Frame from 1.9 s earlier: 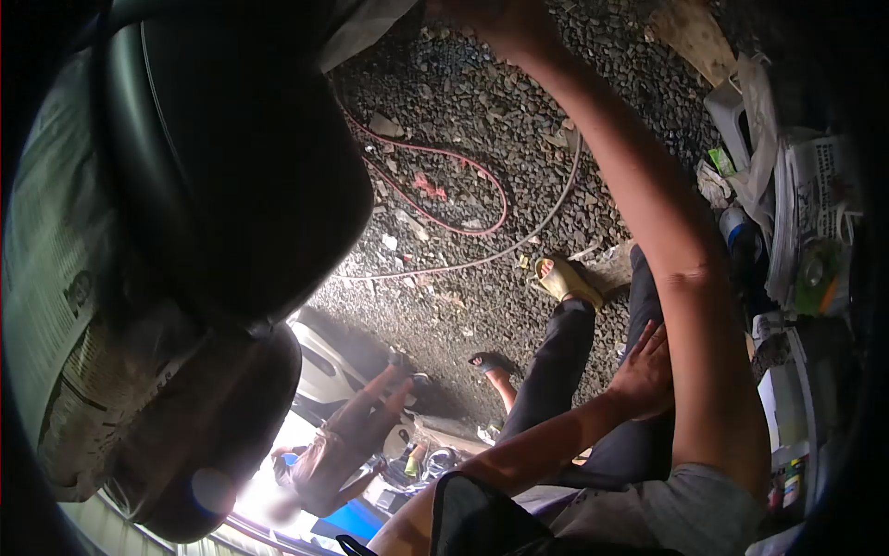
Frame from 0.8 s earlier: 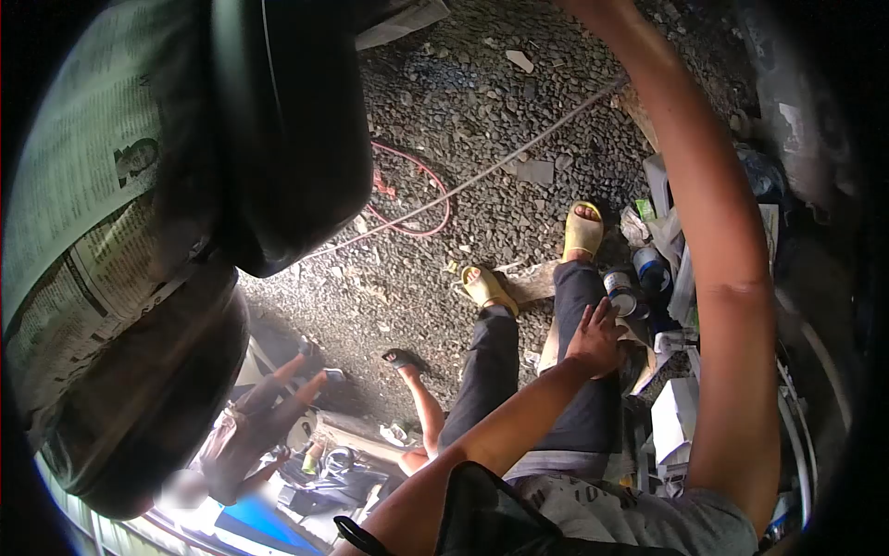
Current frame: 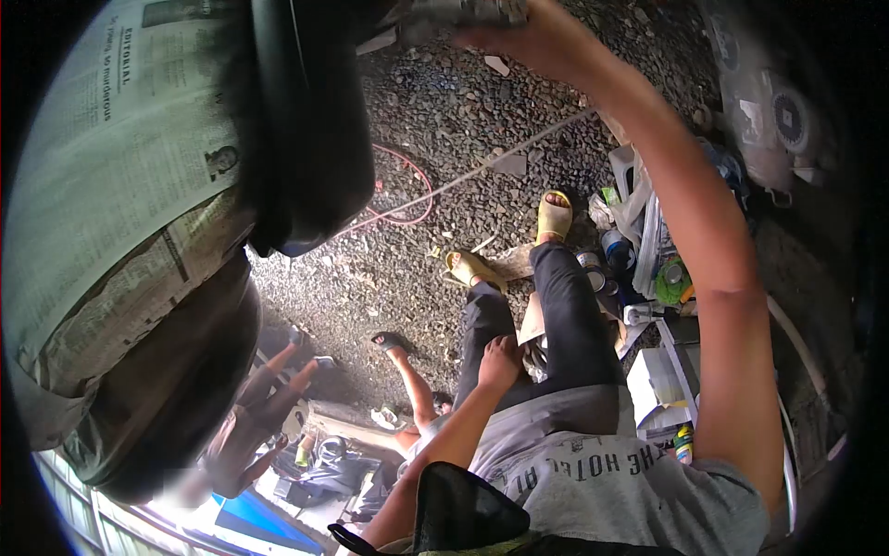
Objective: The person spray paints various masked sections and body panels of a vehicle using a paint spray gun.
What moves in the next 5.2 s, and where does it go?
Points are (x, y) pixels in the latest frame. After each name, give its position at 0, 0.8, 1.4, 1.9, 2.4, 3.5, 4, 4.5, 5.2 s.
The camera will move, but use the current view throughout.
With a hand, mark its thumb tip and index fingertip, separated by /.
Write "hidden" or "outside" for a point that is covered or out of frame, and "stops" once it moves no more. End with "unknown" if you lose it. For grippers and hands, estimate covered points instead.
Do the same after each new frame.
metal paint spray gun with cup: (456, 14) (377, 139) (327, 76) (279, 20) (391, 497) (674, 555) hidden hidden hidden
long red air hose: (458, 181) (379, 268) (366, 189) (358, 287) (320, 479) outside hidden hidden hidden
left hand: (522, 350)/(513, 337) (516, 359)/(509, 346) (503, 366)/(497, 353) (498, 374)/(493, 359) (445, 414)/(443, 390) (502, 267)/(497, 252) (582, 79)/(549, 64) unknown
right hand: (460, 36)/(463, 9) (465, 215)/(463, 163) unknown

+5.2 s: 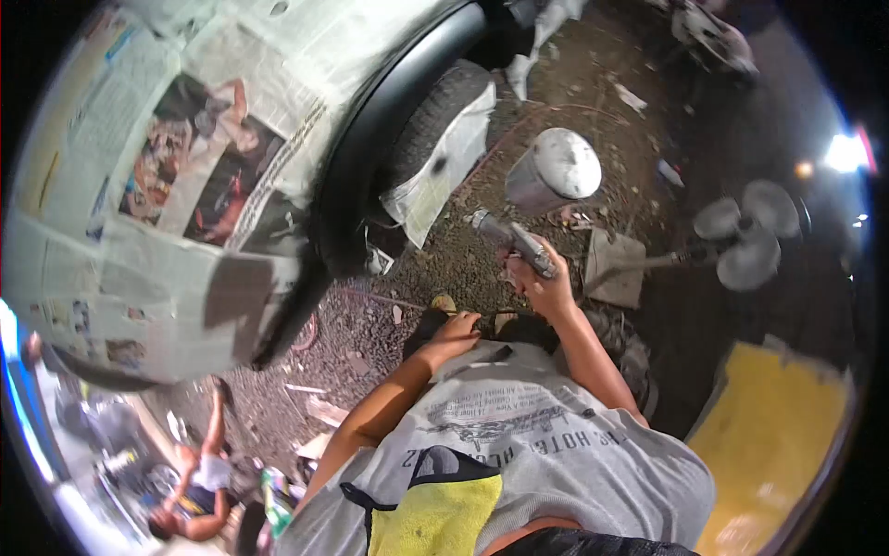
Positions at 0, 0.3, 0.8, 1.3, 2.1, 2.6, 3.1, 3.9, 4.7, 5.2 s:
metal paint spray gun with cup: (535, 199) (494, 167) (427, 191) (419, 220) (456, 144) (526, 80) (533, 82) (532, 93) (548, 89) (492, 172)
long red air hose: (410, 304) (431, 250) (449, 254) (454, 274) (466, 268) (448, 245) (448, 240) (452, 242) (464, 234) (481, 258)
left hand: (478, 335)/(477, 316) (493, 301)/(495, 295) (511, 288)/(511, 285) (515, 292)/(516, 288) (513, 281)/(512, 276) (509, 279)/(512, 274) (496, 272)/(497, 269) (489, 270)/(488, 266) (509, 276)/(508, 273) (511, 280)/(511, 277)
right hand: (509, 262)/(513, 233) (491, 214)/(487, 194) (435, 223)/(432, 207) (443, 246)/(436, 230) (440, 176)/(446, 163) (505, 86)/(503, 85) (522, 81)/(518, 83) (517, 88)/(519, 93) (533, 88)/(530, 91) (484, 191)/(483, 186)

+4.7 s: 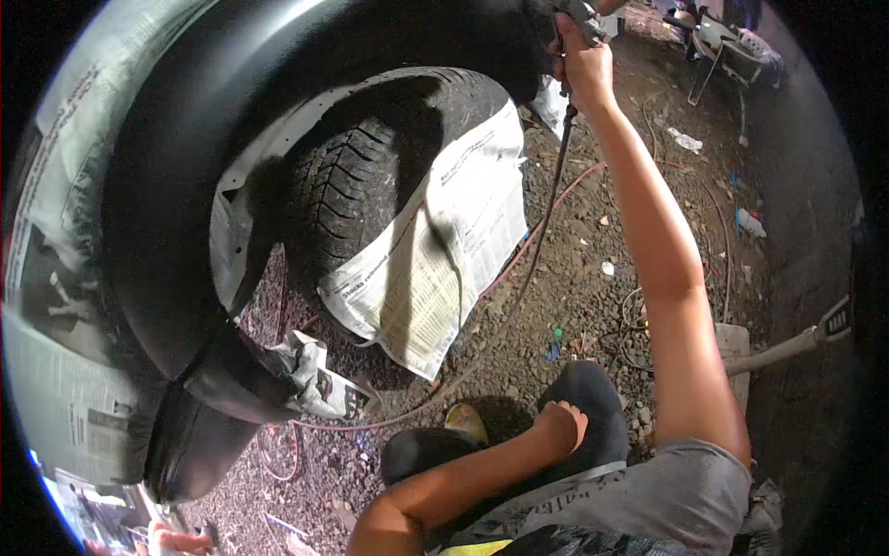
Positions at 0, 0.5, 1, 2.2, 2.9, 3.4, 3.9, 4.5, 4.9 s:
metal paint spray gun with cup: (586, 14) (426, 46) (189, 133) hidden hidden hidden hidden hidden hidden
long red air hose: (472, 364) (467, 461) (300, 530) (598, 112) hidden hidden hidden hidden hidden
left hand: (569, 434)/(568, 427) (573, 439)/(573, 430) (561, 444)/(564, 426) outside outside outside outside (336, 438)/(361, 427) (374, 453)/(394, 426)
right hand: (558, 14)/(558, 31) (424, 170)/(432, 163) (214, 398)/(238, 279) unknown

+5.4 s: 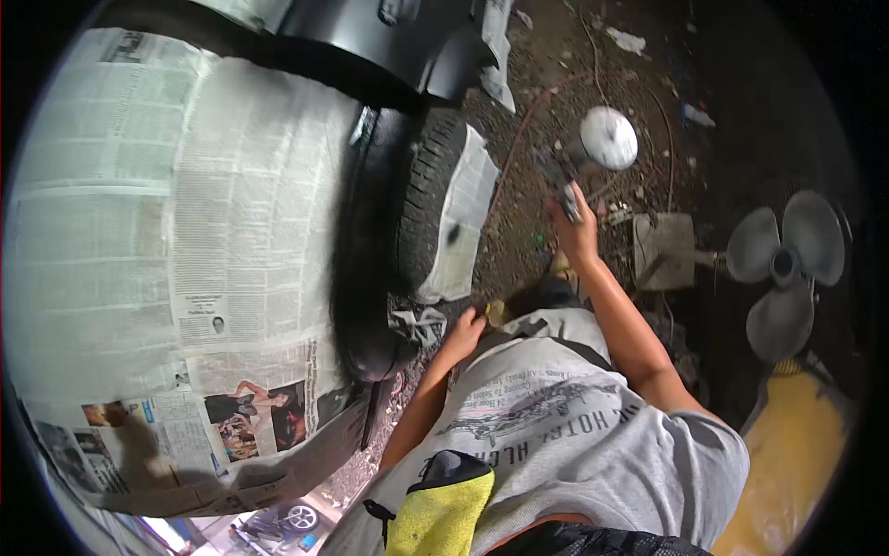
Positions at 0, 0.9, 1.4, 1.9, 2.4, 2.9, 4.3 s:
metal paint spray gun with cup: (586, 156) (650, 217) (623, 222) (578, 180) (536, 41) (508, 26) (474, 2)
long red air hose: (535, 334) (596, 266) (584, 259) (556, 253) (500, 89) (552, 121) (546, 120)
black car door with newspaper-masked window: (368, 31) outside outside (586, 0) outside (653, 5) (653, 5)
left hand: (484, 320)/(480, 314) (202, 0)/(205, 14) outside unknown
right hand: (551, 202)/(563, 181) (658, 267)/(656, 234) (640, 266)/(633, 231) (596, 231)/(588, 195) (571, 88)/(557, 80) (516, 50)/(520, 49) (478, 15)/(497, 25)

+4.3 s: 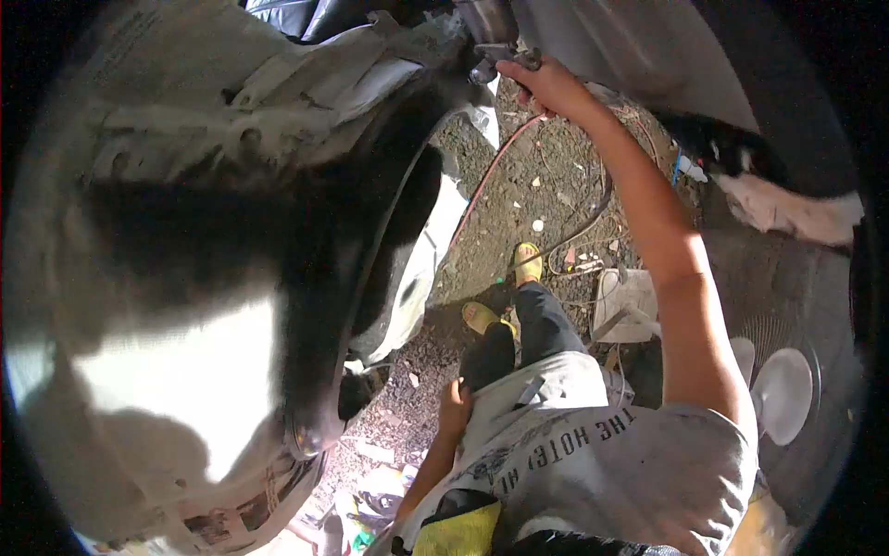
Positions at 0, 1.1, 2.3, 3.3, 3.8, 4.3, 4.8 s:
metal paint spray gun with cup: (495, 38) (527, 76) (500, 46) (801, 412) (837, 351) (769, 303) (694, 342)
long red air hose: (549, 250) (539, 285) (523, 182) (599, 512) (626, 474) (592, 399) (577, 428)
black car door with newspaper-masked window: (708, 76) (708, 76) (708, 76) outside outside outside outside
right hand: (496, 66)/(517, 79) (529, 119)/(539, 128) (500, 80)/(506, 72) (763, 425)/(767, 402) (828, 364)/(820, 343) (739, 303)/(733, 295) (638, 379)/(648, 362)

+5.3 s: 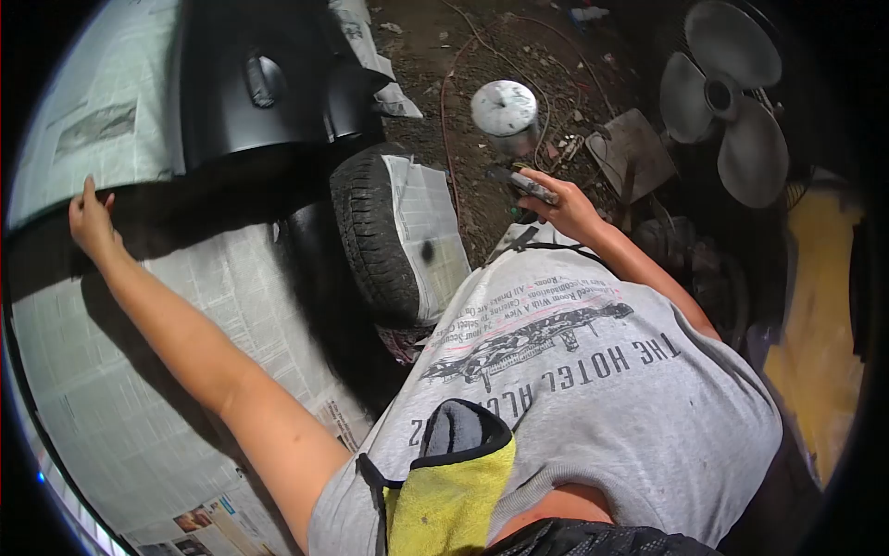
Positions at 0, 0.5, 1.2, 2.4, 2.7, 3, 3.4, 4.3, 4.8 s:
metal paint spray gun with cup: (511, 143) (506, 152) (479, 25) outside outside outside outside outside outside
long red air hose: (549, 246) (551, 246) (512, 213) (400, 252) (455, 111) (527, 90) (512, 54) (497, 105) (487, 119)
black car door with newspaper-masked window: (222, 76) (213, 78) (217, 70) (206, 112) stops
left hand: (88, 177)/(93, 189) (89, 196)/(94, 207) (85, 212)/(85, 219) (419, 240)/(412, 235) (429, 193)/(422, 189) (487, 159)/(470, 154) (500, 134)/(487, 129) (539, 75)/(523, 60) (540, 77)/(525, 61)
right hand: (522, 206)/(518, 172) (522, 216)/(516, 181) (474, 100)/(470, 76) (454, 120)/(457, 53) (493, 32)/outside outside outside (455, 14)/(453, 1) outside

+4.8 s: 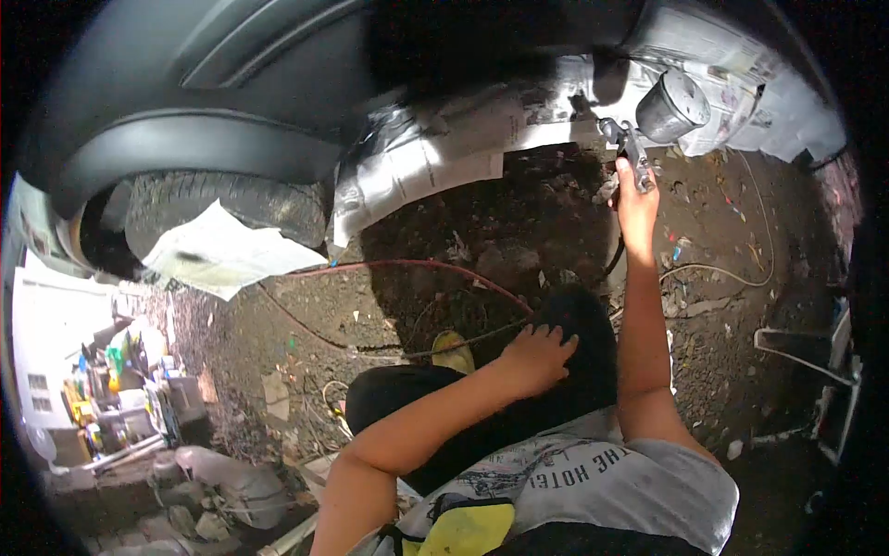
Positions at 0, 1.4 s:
metal paint spray gun with cup: (653, 125) (428, 140)
long red air hose: (444, 347) (389, 345)
left hand: (560, 374)/(571, 337) (499, 337)/(492, 321)
right hand: (618, 160)/(616, 161) (420, 198)/(434, 180)

